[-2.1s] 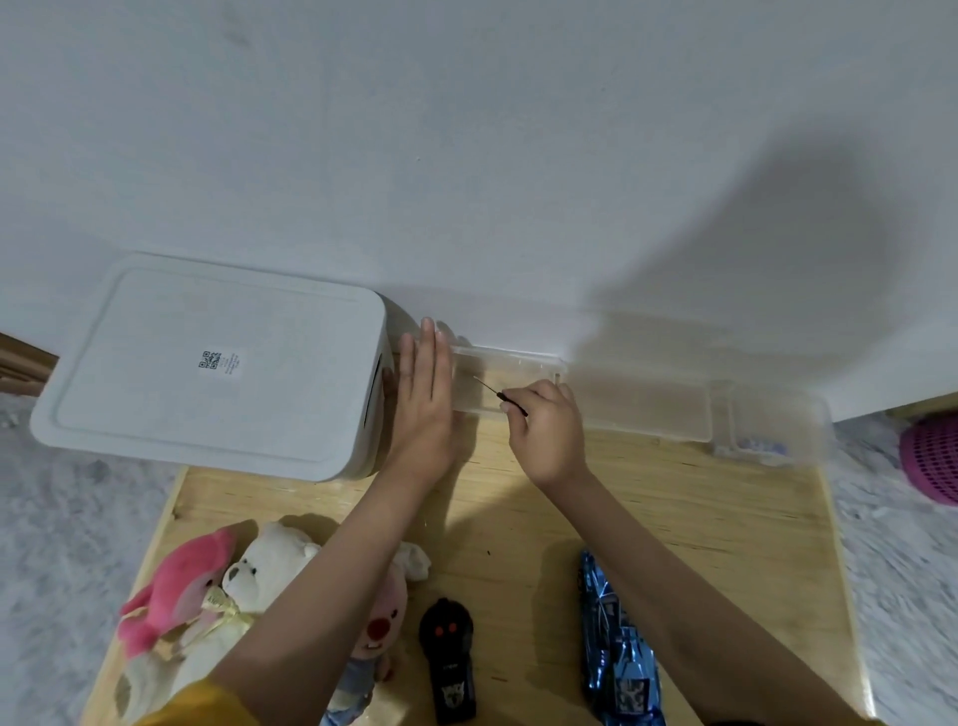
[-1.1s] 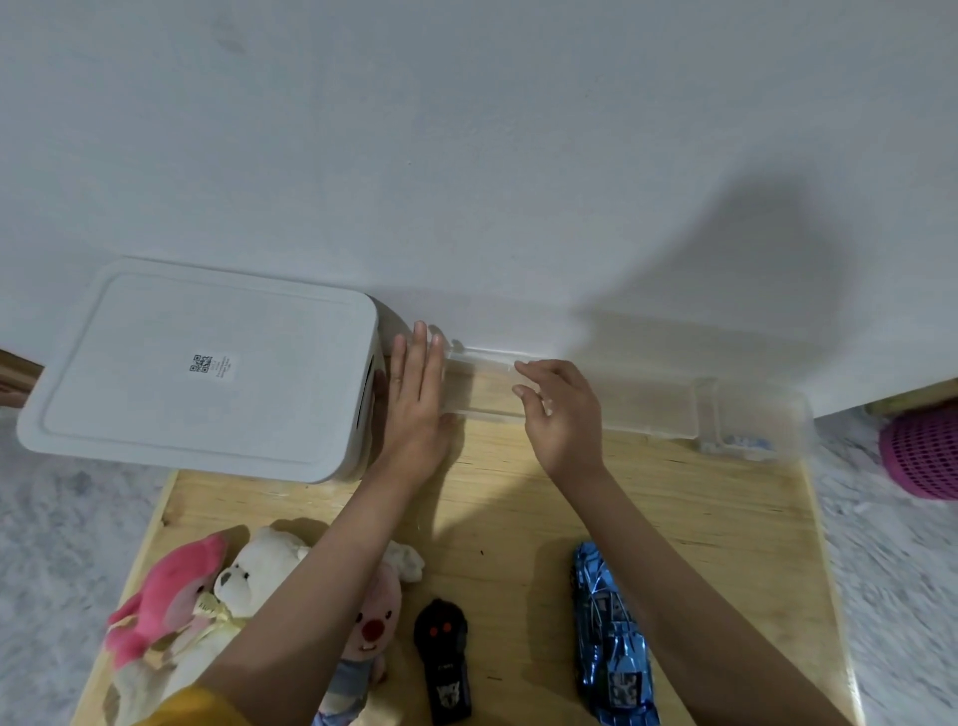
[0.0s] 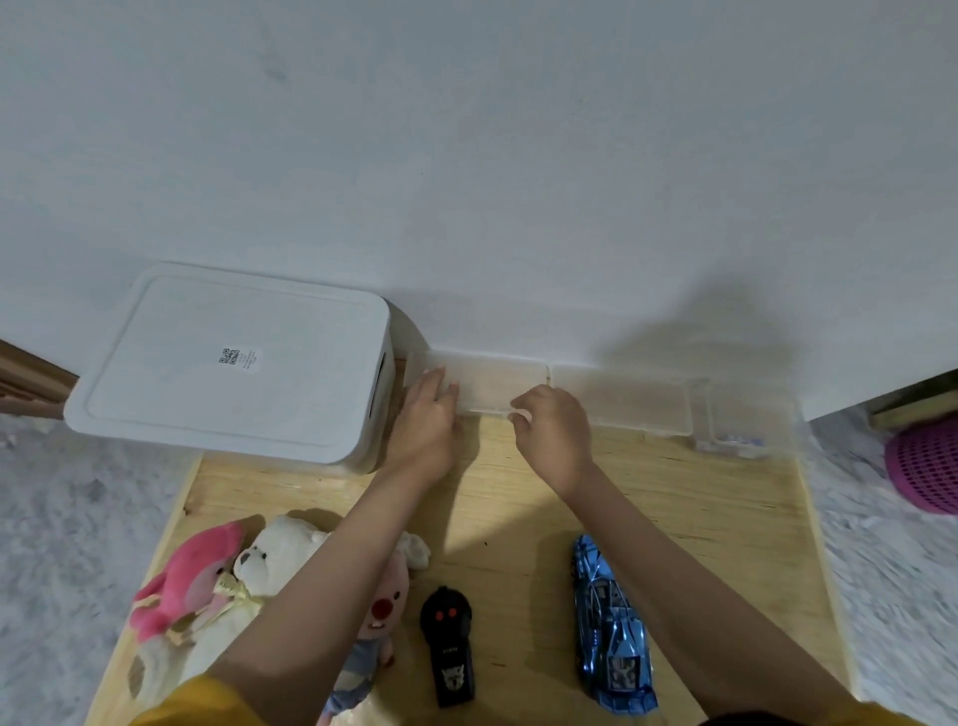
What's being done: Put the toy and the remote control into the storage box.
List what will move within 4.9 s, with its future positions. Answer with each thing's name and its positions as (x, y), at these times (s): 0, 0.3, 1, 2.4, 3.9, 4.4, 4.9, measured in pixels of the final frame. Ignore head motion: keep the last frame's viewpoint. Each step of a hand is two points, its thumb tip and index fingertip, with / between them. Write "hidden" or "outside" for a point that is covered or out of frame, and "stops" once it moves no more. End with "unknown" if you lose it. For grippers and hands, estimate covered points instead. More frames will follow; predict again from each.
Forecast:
white storage box lid: (235, 359) (235, 359) (250, 356) (465, 379) (739, 631) (782, 639) (782, 639)
white teddy bear: (239, 599) (239, 599) (239, 599) (239, 599) (239, 599) (239, 599) (290, 621)
pink plush in blue dress: (380, 621) (380, 621) (380, 621) (380, 621) (380, 621) (359, 615) (359, 603)
left hand: (454, 410)/(451, 368) (475, 400)/(458, 350) (206, 414)/(84, 370) (388, 503)/(286, 426) outside/(681, 713) (289, 615)/(272, 560) (277, 634)/(287, 533)
right hand: (514, 409)/(511, 400) (509, 411)/(511, 394) (308, 424)/(322, 410) (481, 496)/(608, 455) outside/(765, 684) (361, 634)/(393, 572) (335, 611)/(375, 548)

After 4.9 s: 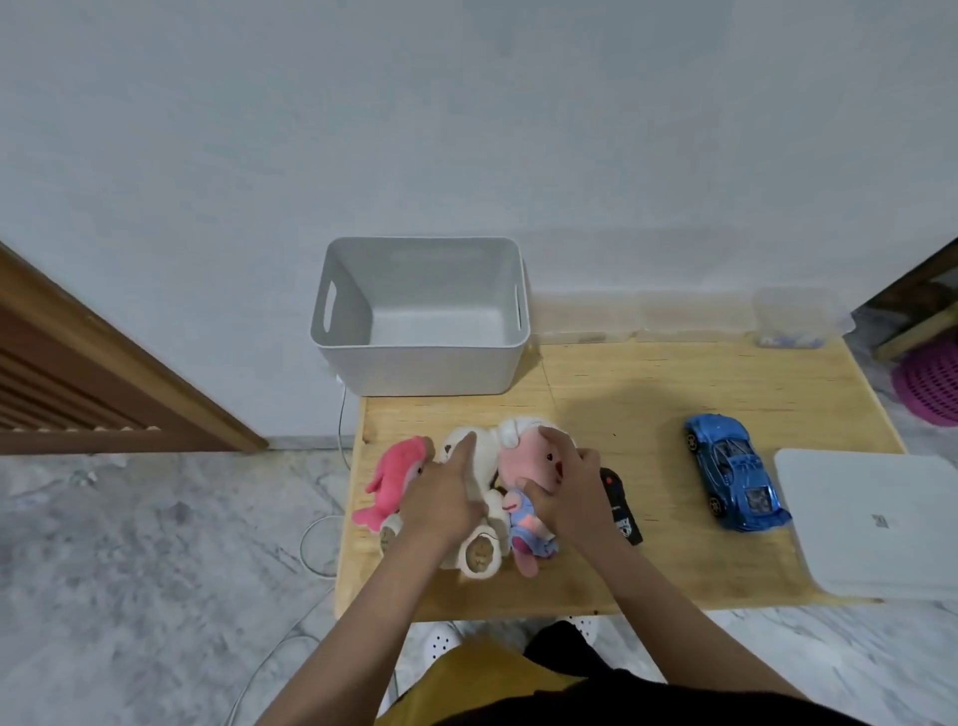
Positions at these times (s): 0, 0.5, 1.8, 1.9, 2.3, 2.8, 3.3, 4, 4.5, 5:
white teddy bear: (476, 509) (484, 480) (419, 304) (420, 317) (424, 322) (419, 314) stops
pink plush in blue dress: (528, 488) (555, 465) (469, 305) (466, 315) (466, 324) (469, 313) stops
bright pink dolphin plush: (392, 479) (392, 479) (392, 479) (392, 479) (392, 479) (392, 479) (427, 469) (416, 351) (376, 279) (386, 303)
black remote control: (620, 506) (620, 506) (620, 506) (620, 506) (620, 506) (620, 506) (600, 494) (549, 382) (448, 302) (463, 333)
left hand: (483, 504)/(472, 429) (492, 487)/(477, 409) (420, 324)/(411, 270) (411, 341)/(413, 285) (415, 355)/(420, 296) (428, 340)/(417, 317) (436, 488)/(430, 441) (439, 364)/(412, 308) (388, 279)/(371, 251) (381, 278)/(367, 287)
right hand: (523, 482)/(543, 432) (541, 459)/(566, 400) (459, 298)/(475, 260) (457, 312)/(471, 276) (466, 321)/(471, 297) (511, 355)/(519, 330) (601, 517)/(595, 463) (537, 403)/(540, 343) (452, 316)/(427, 277) (464, 343)/(442, 311)

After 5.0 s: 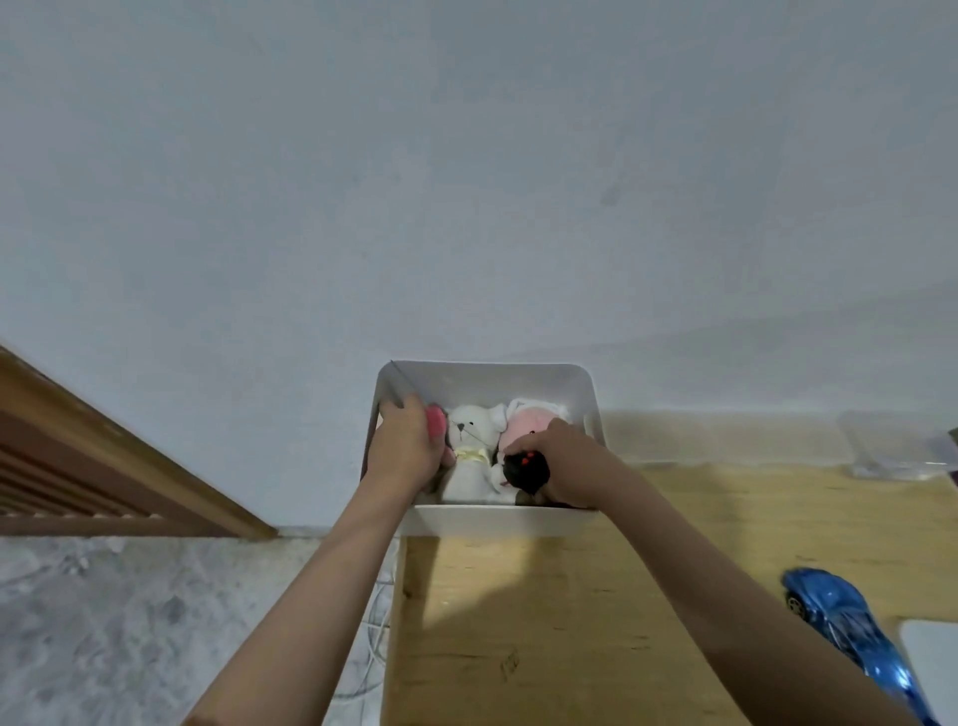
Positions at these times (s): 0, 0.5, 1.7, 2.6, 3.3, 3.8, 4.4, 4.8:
white storage box lid: (936, 669) (936, 669) (936, 669) (936, 669) (871, 640) (871, 641) (831, 489) (587, 411)
bright pink dolphin plush: (436, 428) (431, 436) (411, 439) stops
left hand: (436, 409)/(419, 416) (439, 440)/(421, 428) (444, 451)/(415, 423) (785, 708)/(714, 627) outside outside outside (642, 606)/(581, 538)
right hand: (531, 490)/(503, 445) (528, 485)/(499, 456) (539, 478)/(510, 467) (827, 697)/(809, 638) outside outside outside (739, 611)/(772, 499)

